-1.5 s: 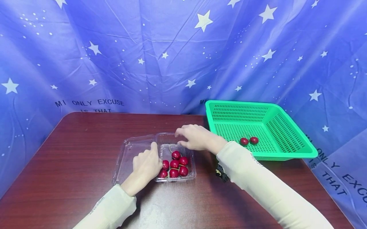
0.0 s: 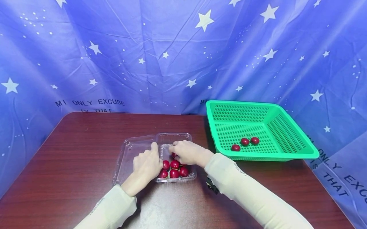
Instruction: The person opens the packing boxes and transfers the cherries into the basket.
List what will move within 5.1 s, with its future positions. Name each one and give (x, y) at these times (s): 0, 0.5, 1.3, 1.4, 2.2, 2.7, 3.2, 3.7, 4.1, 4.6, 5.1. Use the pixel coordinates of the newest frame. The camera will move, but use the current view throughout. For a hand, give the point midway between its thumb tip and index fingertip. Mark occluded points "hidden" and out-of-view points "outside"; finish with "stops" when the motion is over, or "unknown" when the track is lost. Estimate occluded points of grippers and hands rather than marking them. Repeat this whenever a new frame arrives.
red cherry: (174, 156) (174, 156) (174, 156) (174, 156) (175, 149) (180, 142) (187, 133) (196, 124) (209, 114) (221, 110) (236, 115)
right hand: (178, 158) (177, 158) (178, 157) (177, 157) (179, 152) (183, 146) (190, 137) (198, 127) (210, 117) (222, 113) (237, 117)

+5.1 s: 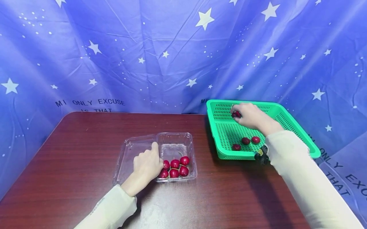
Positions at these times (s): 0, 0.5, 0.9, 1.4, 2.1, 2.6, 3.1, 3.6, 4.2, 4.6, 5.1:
red cherry: (236, 114) (244, 125) (246, 128) (248, 131) (254, 132) (254, 133) (253, 136) (251, 146) stops
right hand: (238, 117) (247, 127) (249, 131) (251, 132) (256, 135) (256, 136) (256, 137) (257, 137) (257, 136) (256, 134) (253, 129)

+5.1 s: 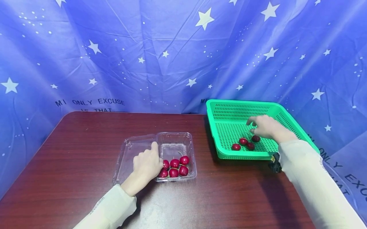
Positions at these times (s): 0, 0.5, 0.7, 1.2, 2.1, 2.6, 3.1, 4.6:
right hand: (253, 129) (249, 124) (245, 123) (238, 120) (200, 135) (189, 147) (185, 158) (186, 164)

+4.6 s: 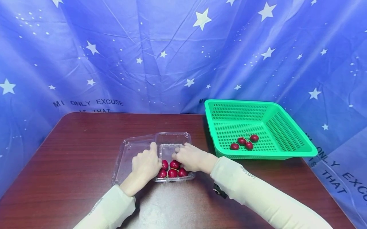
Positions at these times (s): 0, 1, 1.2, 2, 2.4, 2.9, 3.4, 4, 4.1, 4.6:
red cherry: (182, 163) (180, 162) (179, 159) (183, 140) (194, 127) (205, 119) (220, 114) (232, 117) (236, 117) (246, 120)
red cherry: (174, 165) (174, 165) (173, 163) (176, 145) (174, 148) stops
right hand: (185, 164) (183, 163) (183, 161) (186, 143) (196, 130) (206, 123) (223, 118) (236, 121) (238, 121) (247, 124)

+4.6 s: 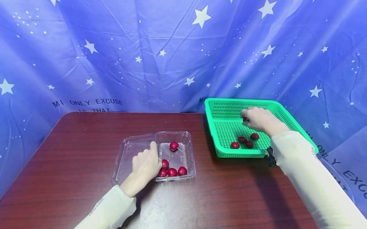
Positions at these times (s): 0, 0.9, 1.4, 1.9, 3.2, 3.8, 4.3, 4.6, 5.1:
red cherry: (246, 119) (248, 128) (250, 129) (249, 131) (250, 138) stops
right hand: (248, 123) (250, 132) (252, 133) (252, 134) (250, 128) (245, 118) (229, 111) (215, 111) (193, 120)

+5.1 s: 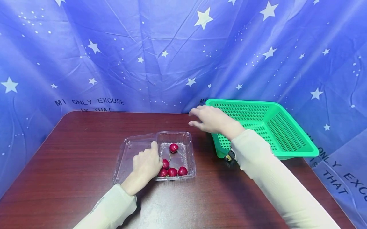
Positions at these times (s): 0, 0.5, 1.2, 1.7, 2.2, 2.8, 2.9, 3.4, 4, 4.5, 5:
red cherry: (174, 148) (174, 148) (174, 148) (171, 151) (172, 153) hidden hidden hidden (174, 146) (180, 136) (185, 128)
right hand: (194, 120) (179, 135) (174, 147) (175, 151) (178, 154) (178, 155) (179, 155) (178, 154) (179, 148) (184, 139) (188, 131)

